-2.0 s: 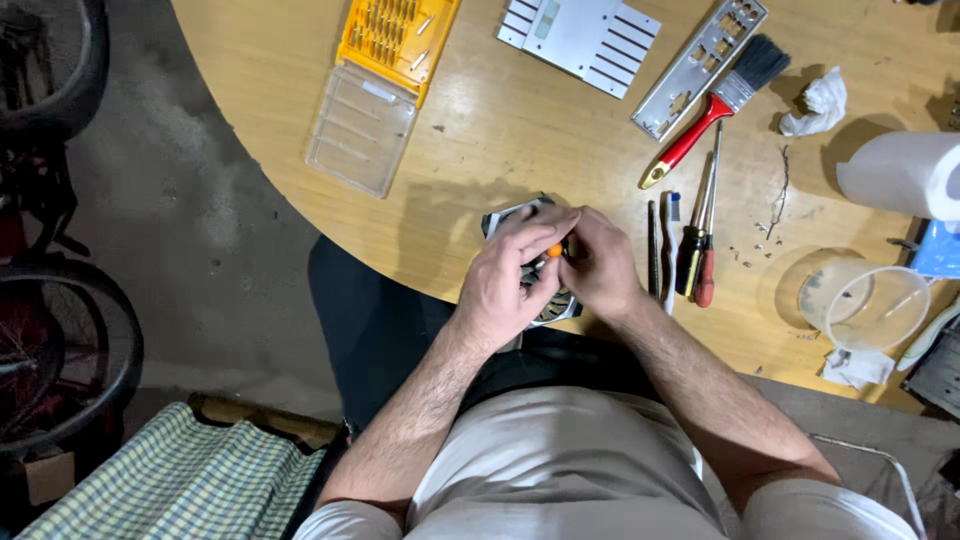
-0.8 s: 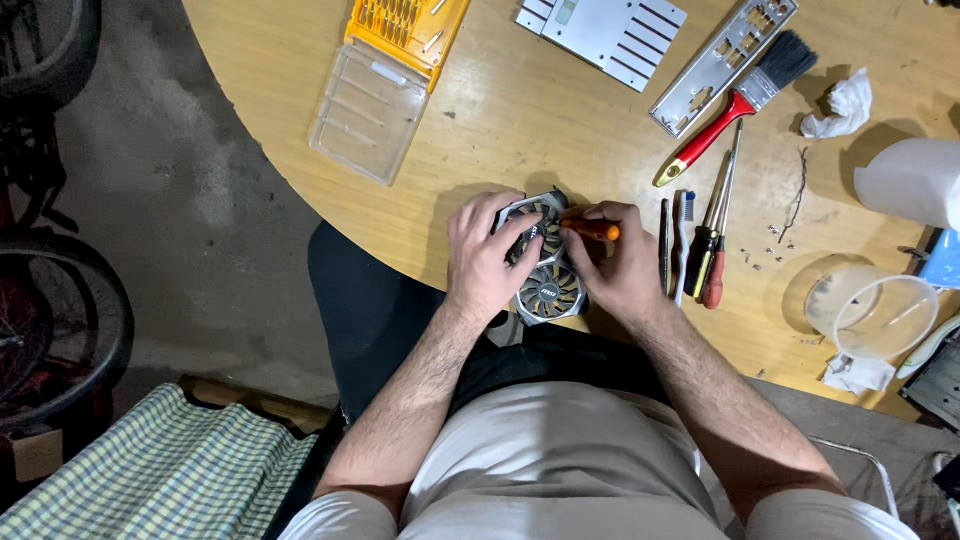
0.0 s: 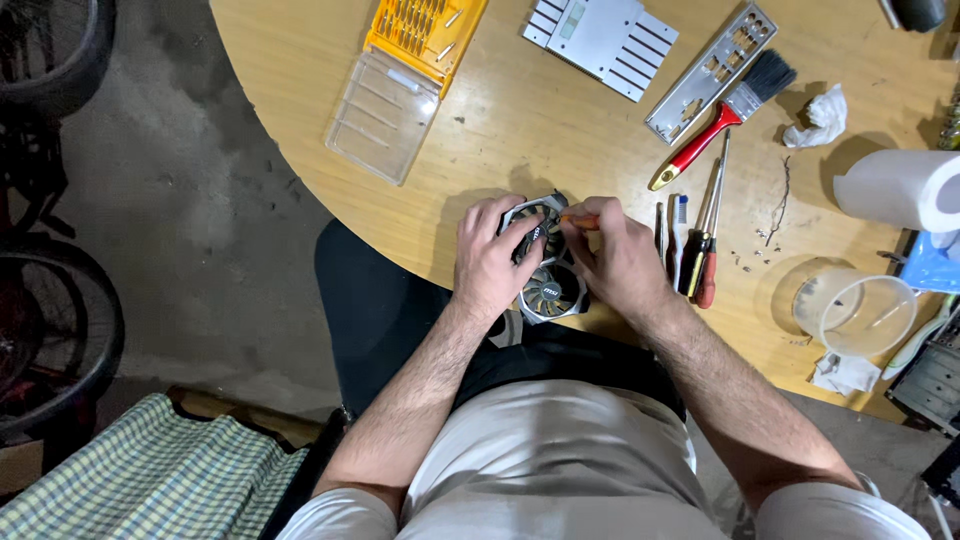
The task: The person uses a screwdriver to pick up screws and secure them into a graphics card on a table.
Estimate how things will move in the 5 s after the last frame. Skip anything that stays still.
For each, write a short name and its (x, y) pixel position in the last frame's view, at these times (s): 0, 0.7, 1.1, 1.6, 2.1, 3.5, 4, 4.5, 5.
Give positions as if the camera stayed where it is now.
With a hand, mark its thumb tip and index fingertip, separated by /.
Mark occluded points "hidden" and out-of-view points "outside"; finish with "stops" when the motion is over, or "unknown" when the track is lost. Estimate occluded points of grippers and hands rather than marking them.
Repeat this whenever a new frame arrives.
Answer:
orange-handled precision screwdriver: (579, 222) (564, 226) (556, 230) (555, 228) (560, 225) (569, 227) (562, 233) (566, 232) (620, 253)
left hand: (539, 239)/(541, 218) (541, 238)/(542, 217) (542, 236)/(539, 218) (543, 239)/(540, 219) (541, 238)/(536, 219) (539, 236)/(528, 235) (540, 239)/(529, 237) (540, 241)/(529, 237) (539, 240)/(520, 203)
right hand: (566, 228)/(579, 216) (559, 230)/(572, 236) (563, 231)/(581, 238) (571, 234)/(576, 240) (569, 226)/(573, 225) (568, 234)/(590, 218) (568, 238)/(576, 239) (566, 239)/(580, 233) (590, 282)/(616, 278)

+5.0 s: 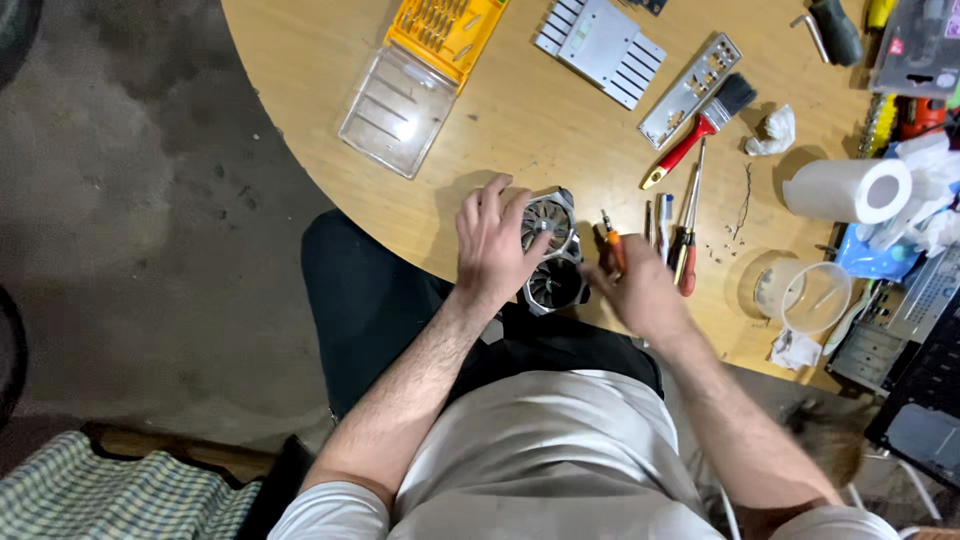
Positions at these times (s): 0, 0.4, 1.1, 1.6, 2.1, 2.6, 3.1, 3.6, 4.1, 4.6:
silver dual-fan graphics card cooler: (552, 252) (542, 273) (558, 271) (559, 274) (564, 275) (564, 285) (567, 288) (570, 301) (562, 322) (563, 326)
orange-handled precision screwdriver: (615, 245) (600, 253) (575, 283) (574, 273) (577, 278) (577, 293) (582, 299) (594, 317) (582, 328) (586, 331)
left hand: (544, 232)/(529, 196) (541, 261)/(533, 240) (532, 263)/(523, 255) (537, 263)/(525, 255) (543, 271)/(525, 261) (540, 279)/(528, 269) (546, 286)/(531, 275) (549, 296)/(533, 288) (548, 320)/(531, 302) (552, 323)/(538, 310)
right hand: (589, 273)/(611, 269) (558, 279)/(577, 261) (581, 291)/(588, 281) (575, 277)/(579, 269) (583, 283)/(585, 282) (582, 300)/(583, 296) (585, 308)/(594, 303) (585, 323)/(602, 323) (586, 337)/(590, 334) (589, 337)/(594, 339)

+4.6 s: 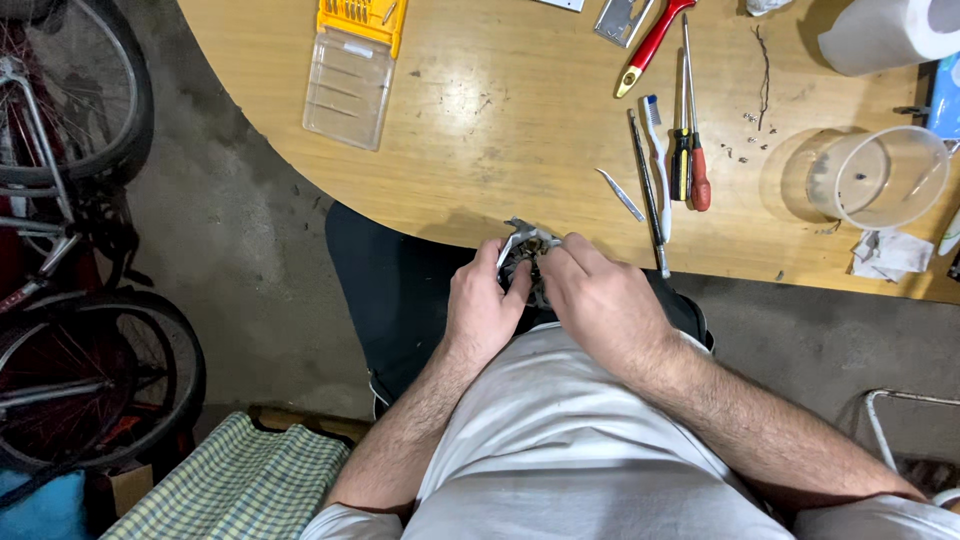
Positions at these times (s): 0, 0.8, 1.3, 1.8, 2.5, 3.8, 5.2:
silver dual-fan graphics card cooler: (540, 266) (539, 268) (541, 270) (544, 270) (544, 273) (553, 276) (558, 280)
orange-handled precision screwdriver: (546, 264) (547, 265) (559, 269) (556, 277) (573, 284) stops
left hand: (525, 264)/(512, 253) (529, 266)/(517, 256) (529, 267)/(520, 255) (531, 268)/(522, 258) (534, 270)/(522, 258) (538, 273)/(526, 258) (540, 277)/(528, 263)
right hand: (552, 270)/(555, 271) (545, 266)/(552, 270) (557, 265)/(560, 261) (562, 270)/(561, 285) (558, 277)/(560, 279) (567, 287)/(575, 281) (570, 285)/(576, 279)

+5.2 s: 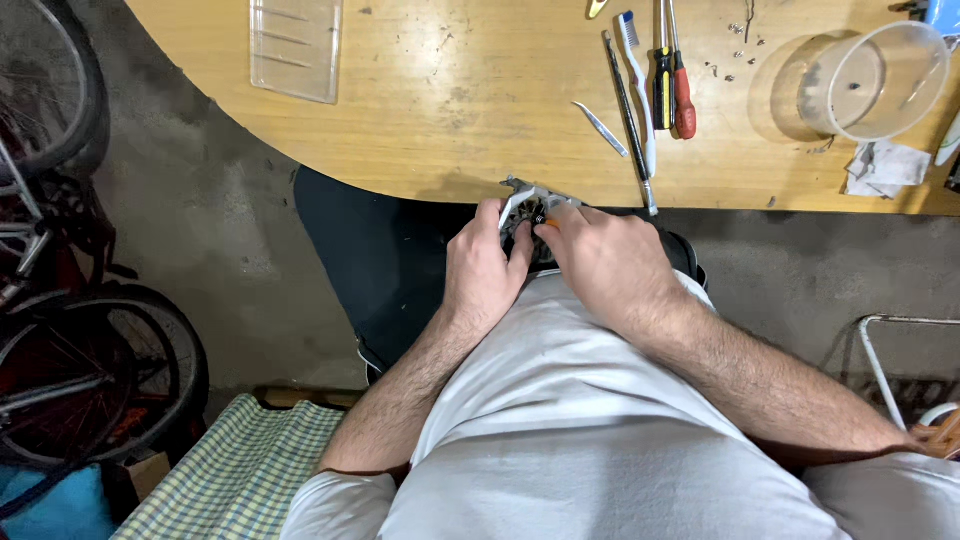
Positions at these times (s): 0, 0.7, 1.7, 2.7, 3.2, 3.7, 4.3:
silver dual-fan graphics card cooler: (543, 225) (543, 226) (534, 218) (539, 225) (532, 225) (513, 224) (498, 232)
orange-handled precision screwdriver: (554, 225) (559, 229) (597, 226) (562, 239) (580, 229) (596, 181) (608, 244)
left hand: (524, 224)/(510, 210) (524, 228)/(511, 212) (498, 214)/(491, 204) (515, 226)/(500, 226) (521, 223)/(499, 214) (416, 197)/(476, 169) (401, 188)/(502, 153)
right hand: (555, 228)/(561, 222) (549, 232)/(559, 213) (583, 223)/(580, 218) (549, 231)/(553, 236) (574, 227)/(568, 211) (551, 197)/(586, 198) (565, 235)/(571, 257)

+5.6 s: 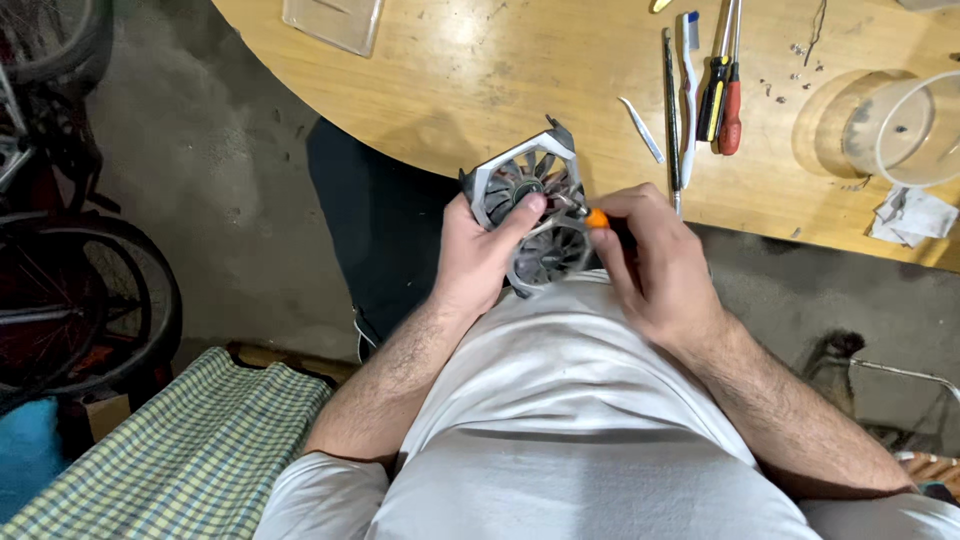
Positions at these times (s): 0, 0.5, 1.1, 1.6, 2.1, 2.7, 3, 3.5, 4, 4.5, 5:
silver dual-fan graphics card cooler: (533, 213) (528, 208) (534, 202) (541, 212) (536, 213) (538, 220) (536, 219) (539, 222) (495, 210) (518, 215) (548, 229)
orange-handled precision screwdriver: (602, 220) (596, 230) (603, 233) (588, 231) (600, 240) (587, 234) (593, 239) (588, 237) (620, 223) (651, 219) (686, 180)
left hand: (547, 200)/(535, 193) (540, 204)/(524, 190) (547, 206)/(536, 185) (553, 217)/(543, 195) (546, 219)/(538, 195) (549, 222)/(546, 198) (547, 223)/(542, 199) (548, 225)/(546, 201) (487, 180)/(473, 167) (486, 206)/(477, 183) (530, 262)/(528, 255)
right hand: (597, 228)/(592, 207) (594, 223)/(616, 239) (596, 227)/(599, 215) (590, 234)/(592, 228) (579, 235)/(603, 224) (584, 229)/(583, 235) (579, 240)/(597, 232) (577, 235)/(578, 241) (598, 221)/(591, 239) (576, 236)/(627, 224) (617, 183)/(666, 178)

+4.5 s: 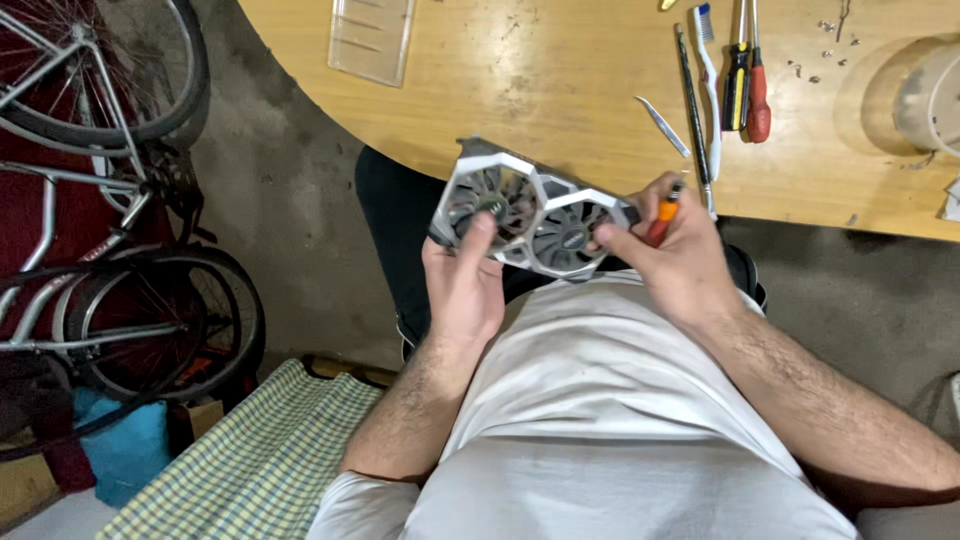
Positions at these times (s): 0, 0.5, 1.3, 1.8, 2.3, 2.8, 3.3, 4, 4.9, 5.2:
silver dual-fan graphics card cooler: (531, 218) (565, 230) (559, 223) (558, 218) (548, 184) (548, 131) stops
orange-handled precision screwdriver: (665, 214) (702, 174) (694, 163) (693, 160) (711, 169) (686, 178) (752, 195) (881, 84) (771, 185) (705, 214)
left hand: (495, 209)/(487, 189) (544, 261)/(542, 255) (544, 247)/(541, 258) (549, 237)/(546, 244) (532, 200)/(528, 194) (538, 147)/(527, 141) (530, 184)/(499, 148) (705, 158)/(713, 140) (653, 238)/(644, 220) (619, 246)/(612, 210)
right hand: (590, 235)/(641, 220) (631, 182)/(682, 173) (615, 175)/(668, 162) (615, 169)/(667, 158) (687, 174)/(695, 173) (679, 195)/(681, 166) (722, 189)/(741, 174) (872, 72)/(880, 67) (768, 177)/(779, 172) (687, 216)/(716, 202)

